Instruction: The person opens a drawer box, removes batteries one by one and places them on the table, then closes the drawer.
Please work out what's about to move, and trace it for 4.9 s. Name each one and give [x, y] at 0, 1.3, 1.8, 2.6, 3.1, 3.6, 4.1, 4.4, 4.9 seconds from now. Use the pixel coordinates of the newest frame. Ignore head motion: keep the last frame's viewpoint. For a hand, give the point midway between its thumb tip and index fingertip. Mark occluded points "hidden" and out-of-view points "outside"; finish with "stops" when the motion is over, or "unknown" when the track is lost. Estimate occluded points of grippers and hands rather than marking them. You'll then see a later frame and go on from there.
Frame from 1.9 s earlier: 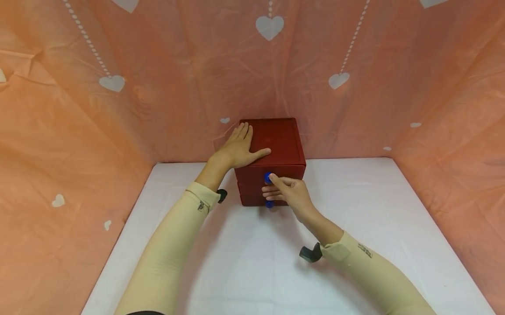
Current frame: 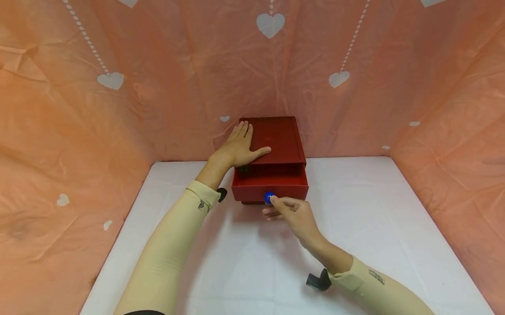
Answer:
red drawer with blue knob: [270, 186] [270, 186] [270, 188] [270, 191] [271, 193] [271, 194] [270, 197] stops
right hand: [265, 203] [262, 200] [262, 204] [264, 212] [264, 216] [264, 221] [264, 225] [264, 228] [265, 232]

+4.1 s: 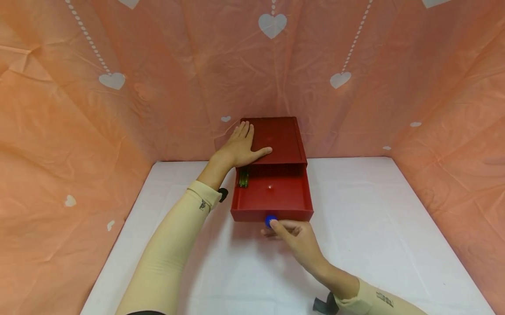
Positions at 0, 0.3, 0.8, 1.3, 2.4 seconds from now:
right hand: [265, 225] [265, 229] [266, 233] [266, 235] unknown

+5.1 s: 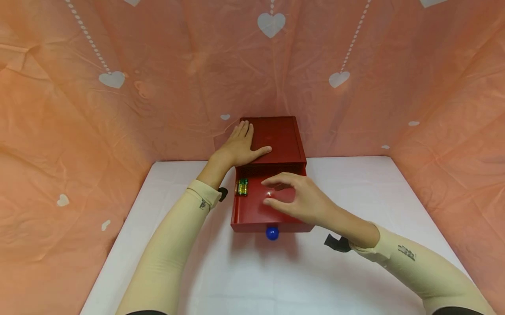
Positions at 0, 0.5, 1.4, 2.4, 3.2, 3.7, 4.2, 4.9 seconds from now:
green and gold battery: [245, 188] [245, 188] [245, 188] [245, 188] [245, 188] [246, 189] [249, 192] [259, 183]
right hand: [260, 195] [255, 187] [247, 186] [245, 188] [243, 190] [244, 192] [247, 193] [258, 186]

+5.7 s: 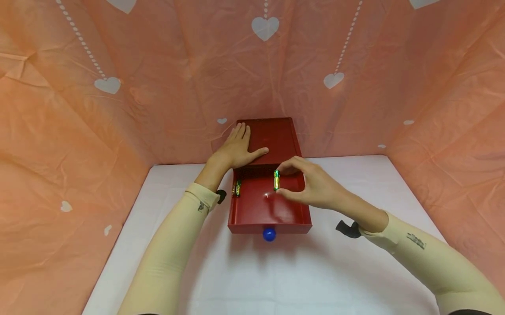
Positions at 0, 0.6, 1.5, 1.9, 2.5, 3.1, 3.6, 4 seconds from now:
green and gold battery: [276, 180] [301, 174] [325, 186] [325, 194] [326, 200] [326, 202] [326, 203] hidden
right hand: [275, 184] [299, 178] [322, 189] [323, 197] [324, 202] stops

